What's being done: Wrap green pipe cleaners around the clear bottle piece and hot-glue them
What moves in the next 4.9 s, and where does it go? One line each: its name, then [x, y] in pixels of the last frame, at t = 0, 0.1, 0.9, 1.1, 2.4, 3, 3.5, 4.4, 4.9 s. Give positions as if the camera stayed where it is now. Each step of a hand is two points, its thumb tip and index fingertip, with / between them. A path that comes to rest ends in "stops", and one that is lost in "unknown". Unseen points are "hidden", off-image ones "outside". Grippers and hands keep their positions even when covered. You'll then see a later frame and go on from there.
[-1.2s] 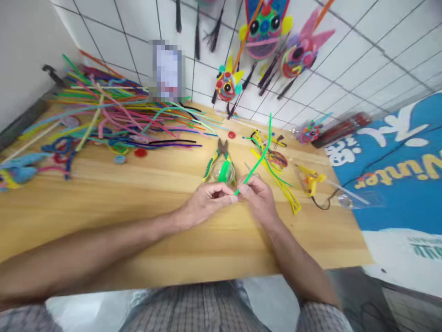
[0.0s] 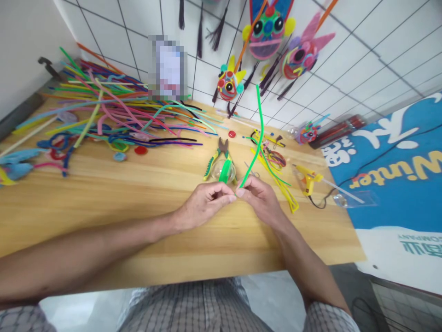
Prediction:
green pipe cleaner: [260, 144] [253, 143] [253, 147] [249, 159] [254, 149] [247, 145] [246, 147] [248, 149] [242, 152]
left hand: [235, 197]/[230, 204] [235, 196]/[231, 201] [236, 198]/[233, 199] [234, 197]/[231, 201] [230, 189]/[228, 169] [228, 185]/[231, 166] [229, 185]/[232, 166] [229, 182]/[232, 167] [228, 179]/[229, 169]
right hand: [233, 192]/[242, 195] [235, 188]/[241, 194] [234, 188]/[240, 192] [236, 185]/[241, 190] [237, 170]/[243, 177] [230, 169]/[236, 175] [231, 169]/[236, 175] [230, 171]/[234, 174] [228, 173]/[232, 170]

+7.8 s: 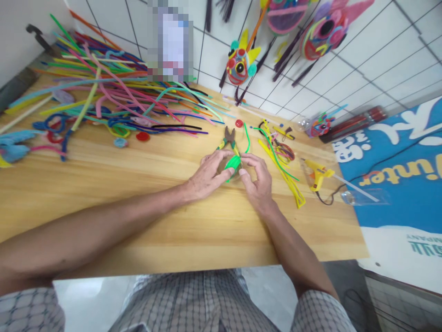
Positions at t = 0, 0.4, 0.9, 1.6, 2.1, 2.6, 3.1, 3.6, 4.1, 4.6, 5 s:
right hand: [241, 169]/[240, 161] [239, 171]/[236, 162] [235, 175]/[233, 161] [231, 176]/[235, 161] [233, 176]/[235, 160] [231, 178]/[236, 160] [231, 177]/[234, 156] [227, 180]/[234, 156] [227, 180]/[232, 156] stops

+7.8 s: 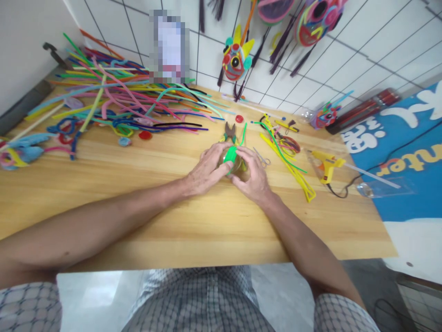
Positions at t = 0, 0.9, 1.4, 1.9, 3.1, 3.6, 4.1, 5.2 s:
green pipe cleaner: [244, 137] [244, 139] [243, 139] [240, 140] [242, 122] [252, 127] [252, 127] [261, 131]
yellow hot glue gun: [329, 164] [329, 164] [329, 164] [329, 164] [330, 163] [324, 151] [273, 157] [271, 161]
left hand: [230, 163]/[234, 147] [232, 166]/[234, 146] [233, 166]/[234, 147] [232, 167]/[235, 146] [231, 169]/[236, 150] [231, 168]/[238, 152] [232, 167]/[240, 150] [233, 168]/[243, 153]
right hand: [230, 173]/[234, 151] [230, 174]/[233, 151] [233, 169]/[233, 152] [234, 170]/[236, 148] [324, 167]/[336, 173] [314, 156]/[314, 157] [261, 164]/[270, 170] [263, 169]/[264, 174]

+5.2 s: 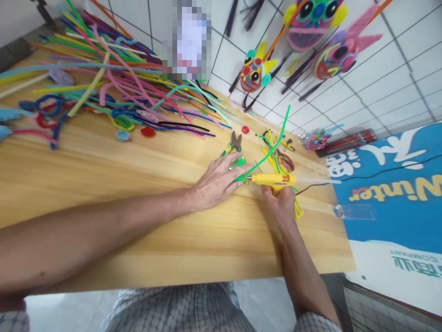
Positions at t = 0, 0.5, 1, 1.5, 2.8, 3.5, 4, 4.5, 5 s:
green pipe cleaner: [272, 151] [273, 150] [273, 150] [270, 151] [262, 147] [257, 144] [249, 148] [250, 150] [252, 154]
yellow hot glue gun: [276, 181] [277, 182] [276, 181] [276, 182] hidden [316, 187] stops
left hand: [239, 182]/[251, 168] [239, 182]/[251, 168] [239, 182]/[250, 168] [239, 182]/[251, 167] [240, 181]/[248, 163] [240, 181]/[248, 161] [242, 181]/[248, 161] [241, 182]/[245, 157] [240, 179]/[241, 155]

